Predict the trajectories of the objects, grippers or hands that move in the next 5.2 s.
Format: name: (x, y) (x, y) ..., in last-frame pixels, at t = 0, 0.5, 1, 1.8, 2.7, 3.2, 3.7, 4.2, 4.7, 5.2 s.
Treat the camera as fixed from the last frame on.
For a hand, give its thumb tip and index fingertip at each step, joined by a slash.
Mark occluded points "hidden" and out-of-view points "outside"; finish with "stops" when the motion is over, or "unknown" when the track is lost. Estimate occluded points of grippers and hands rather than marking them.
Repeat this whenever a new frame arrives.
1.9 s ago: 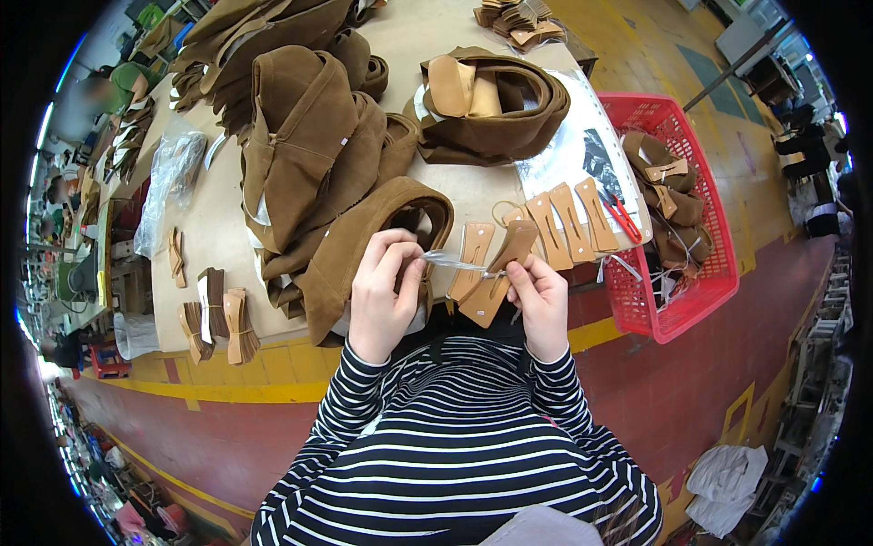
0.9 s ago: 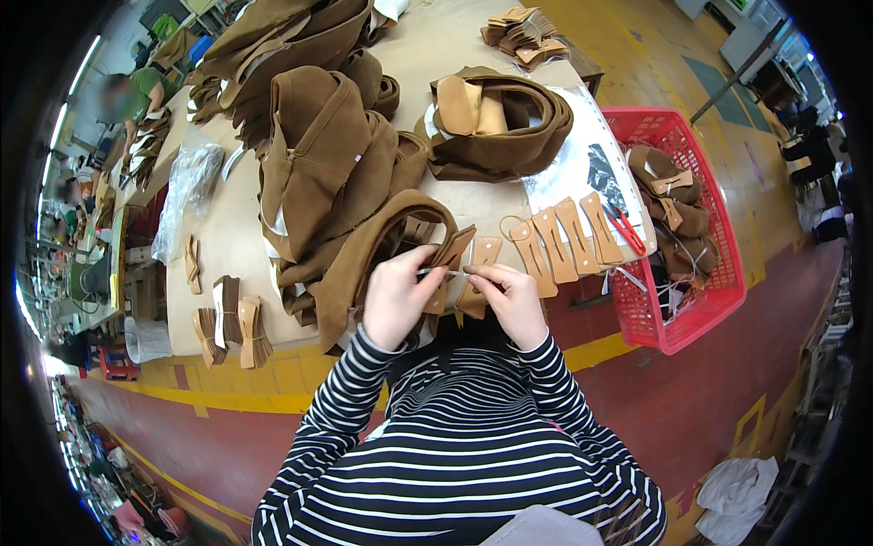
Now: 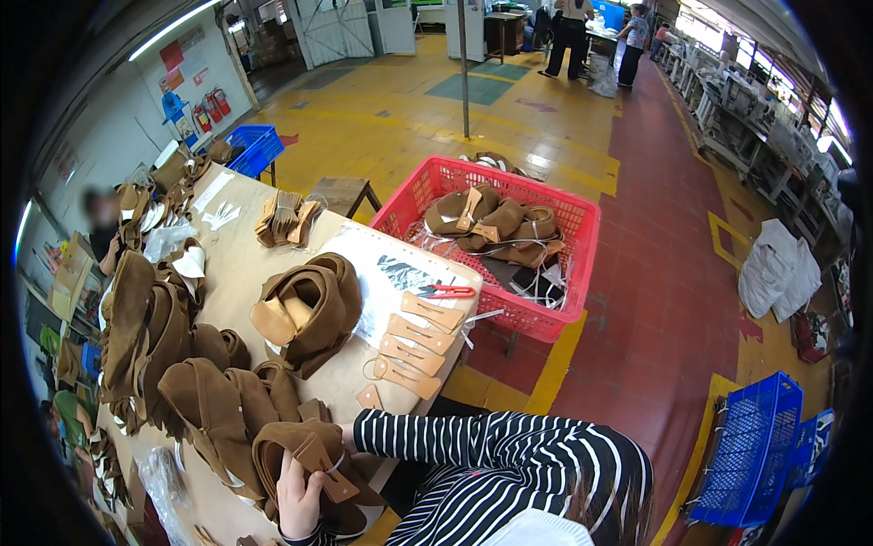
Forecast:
left hand: (318, 471)/(304, 443) (330, 473)/(310, 447) (309, 469)/(280, 446) (318, 450)/(314, 441) (318, 458)/(318, 449) (319, 456)/(323, 450) (315, 456)/(319, 445) (335, 454)/(338, 446) (330, 462)/(330, 459) (341, 464)/(346, 461)
right hand: (306, 457)/(294, 459) (302, 458)/(291, 461) (298, 451)/(289, 456) (333, 463)/(320, 452) (328, 458)/(323, 456) (326, 455)/(318, 450) (349, 459)/(346, 455) (333, 458)/(332, 456) (345, 461)/(348, 457) (343, 457)/(340, 451)

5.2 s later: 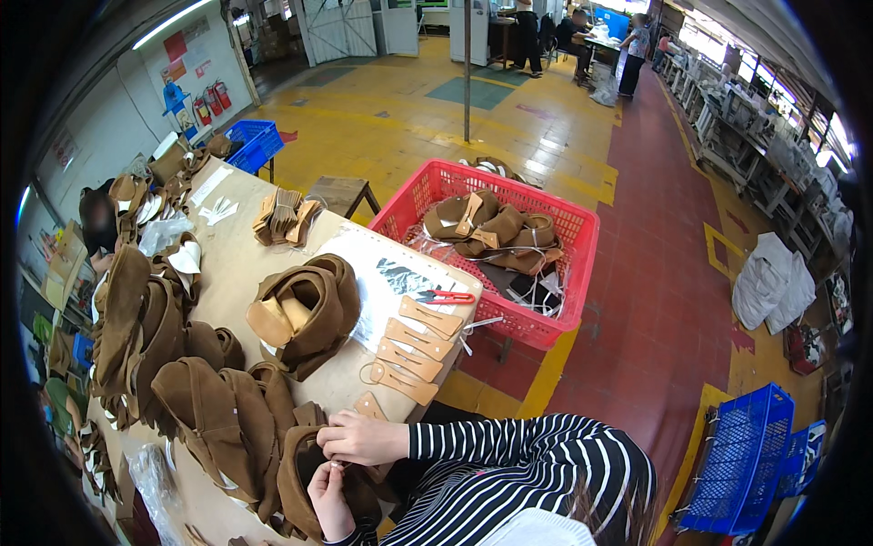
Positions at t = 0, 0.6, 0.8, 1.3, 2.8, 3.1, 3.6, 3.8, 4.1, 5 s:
tan slotted leather tabs: hidden hidden (373, 479) hidden (394, 417) (397, 420) (388, 441) (381, 457) (508, 131) (475, 208)
bundle of brown suede shoe uppers: (314, 478) (318, 480) (321, 480) (315, 482) (349, 468) (347, 470) (324, 484) (333, 443) (442, 159) (455, 209)
white tying strip: (336, 463) (337, 468) (344, 458) hidden (358, 453) (364, 454) (357, 508) (334, 453) (506, 138) hidden
left hand: (336, 467)/(341, 465) (342, 465)/(341, 461) (333, 466)/(332, 464) (336, 467)/(342, 467) (344, 462)/(346, 457) (347, 460)/(337, 454) (356, 511)/(344, 493) outside/(270, 538) (229, 517)/(219, 504) (290, 529)/(297, 531)
right hand: (338, 461)/(335, 455) (340, 465)/(339, 469) (349, 452)/(348, 455) (331, 475)/(330, 472) (373, 448)/(365, 446) (382, 437)/(377, 433) (364, 491)/(322, 493) (383, 438)/(365, 432) (492, 165)/(508, 130) (509, 357)/(475, 343)

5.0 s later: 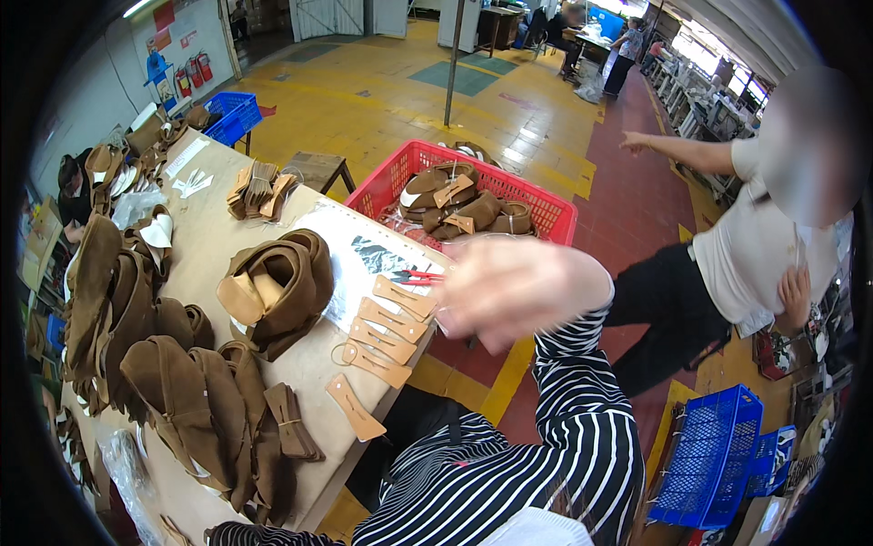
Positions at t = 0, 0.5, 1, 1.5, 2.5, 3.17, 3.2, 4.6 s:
tan slotted leather tabs: (355, 407) (355, 407) (355, 407) (355, 407) (355, 407) (355, 407) (355, 407) (356, 375)
left hand: (268, 521)/(275, 523) (274, 544)/outside outside (342, 458)/(348, 445) (340, 478)/(342, 466) (367, 466)/(370, 460) (366, 462)/(367, 456) (343, 398)/(337, 386)
right hand: (496, 339)/(462, 323) (655, 494)/(632, 500) (636, 454)/(616, 458) (289, 356)/(285, 360) (297, 301)/(279, 313) (367, 329)/(351, 324) (374, 337)/(359, 330) (375, 355)/(369, 353)

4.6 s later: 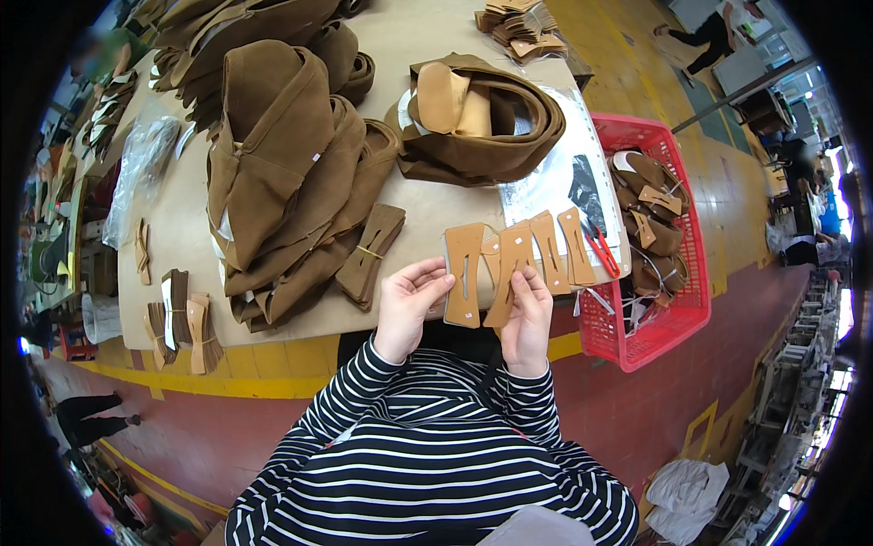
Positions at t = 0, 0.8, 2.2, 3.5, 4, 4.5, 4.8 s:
tan slotted leather tabs: (487, 276) (509, 263) (480, 266) (451, 277) (449, 286) (346, 178) (299, 118)
white slotted tab: hidden (448, 282) (432, 317) stops
bundle of brown suede shoe uppers: (267, 130) (267, 130) (268, 113) (212, 141) (215, 137) (187, 137) (113, 161)
left hand: (449, 279)/(450, 260) (440, 270)/(429, 244) (288, 98)/(255, 84) (164, 85)/(182, 99) (174, 93)/(197, 95) (135, 97)/(164, 85) unknown
right hand: (517, 274)/(512, 265) (513, 267)/(514, 259) (483, 272)/(478, 262) (455, 286)/(444, 275) (454, 290)/(443, 281) (349, 179)/(326, 155) (289, 109)/(279, 112)

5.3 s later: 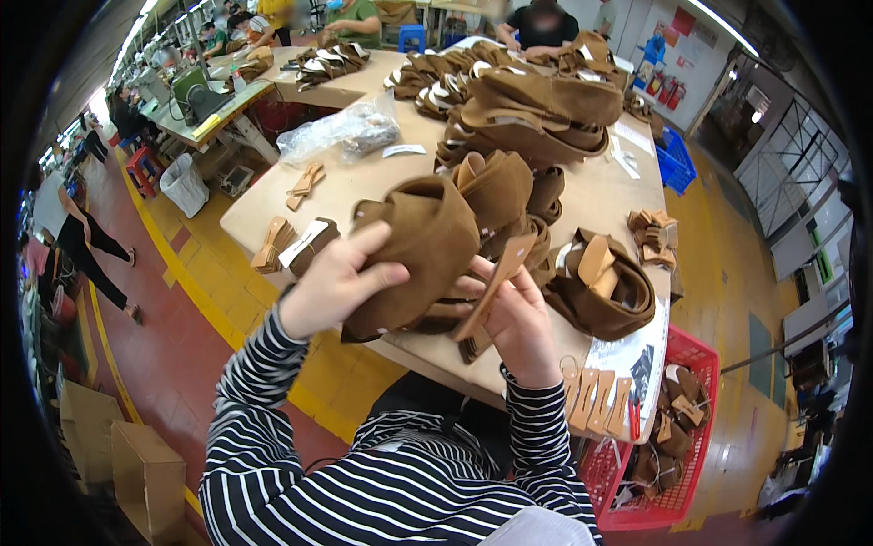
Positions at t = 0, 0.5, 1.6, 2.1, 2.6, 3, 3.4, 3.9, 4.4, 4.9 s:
tan slotted leather tabs: (494, 287) (485, 325) (388, 353) (516, 346) (494, 321) (479, 309) (475, 307) (471, 330) (492, 343) (494, 359)
bundle of brown suede shoe uppers: (409, 253) (421, 295) (340, 324) (447, 299) (458, 299) (450, 304) (454, 320) (458, 329) (463, 325) (460, 312)
white tying strip: hidden hidden hidden hidden hidden hidden hidden (645, 470) (643, 414) (496, 355)
left hand: (401, 267)/(399, 238) (416, 308)/(428, 299) (335, 343)/(332, 302) (470, 305)/(457, 295) (480, 320)/(470, 294) (471, 310)/(464, 299) (468, 302)/(461, 279) (465, 322)/(470, 308) (486, 341)/(486, 338) (489, 349)/(498, 345)
right hand: (510, 280)/(492, 259) (488, 329)/(476, 309) (388, 358)/(375, 344) (519, 338)/(515, 330) (504, 332)/(497, 322) (488, 314)/(491, 296) (636, 418)/(654, 413) (651, 474)/(657, 470) (620, 417)/(618, 414) (501, 358)/(502, 355)

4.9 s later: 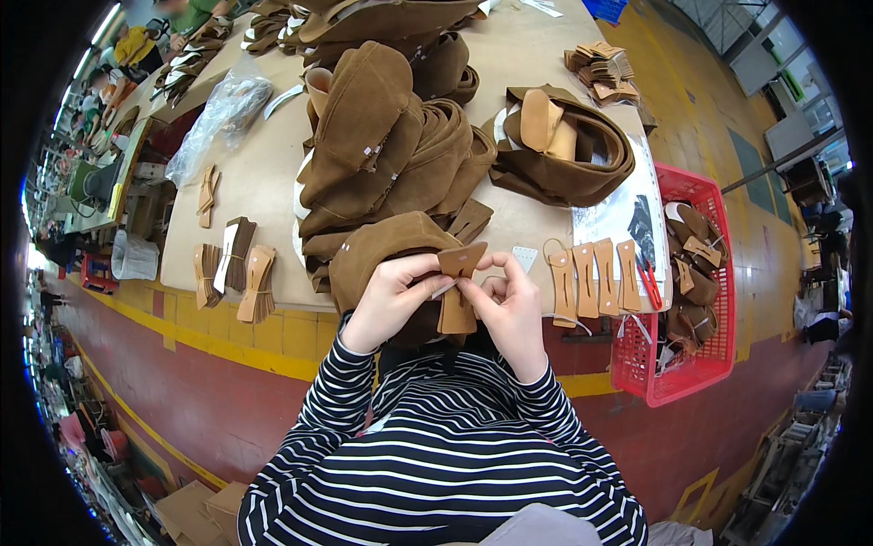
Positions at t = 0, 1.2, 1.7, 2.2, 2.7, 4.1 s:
tan slotted leather tabs: (460, 288) (462, 299) (474, 302) (463, 291) (452, 293) (448, 311)
white tying strip: (460, 283) (457, 298) (436, 305) (455, 299) (443, 297) (435, 329)
left hand: (447, 282)/(457, 270) (446, 300)/(454, 286) (413, 293)/(411, 301) (439, 303)/(442, 294) (439, 307)/(440, 261) (426, 295)/(430, 296)
right hand: (466, 283)/(467, 278) (456, 297)/(460, 294) (472, 300)/(469, 295) (458, 299)/(467, 293) (444, 308)/(453, 306) (455, 323)/(455, 317)

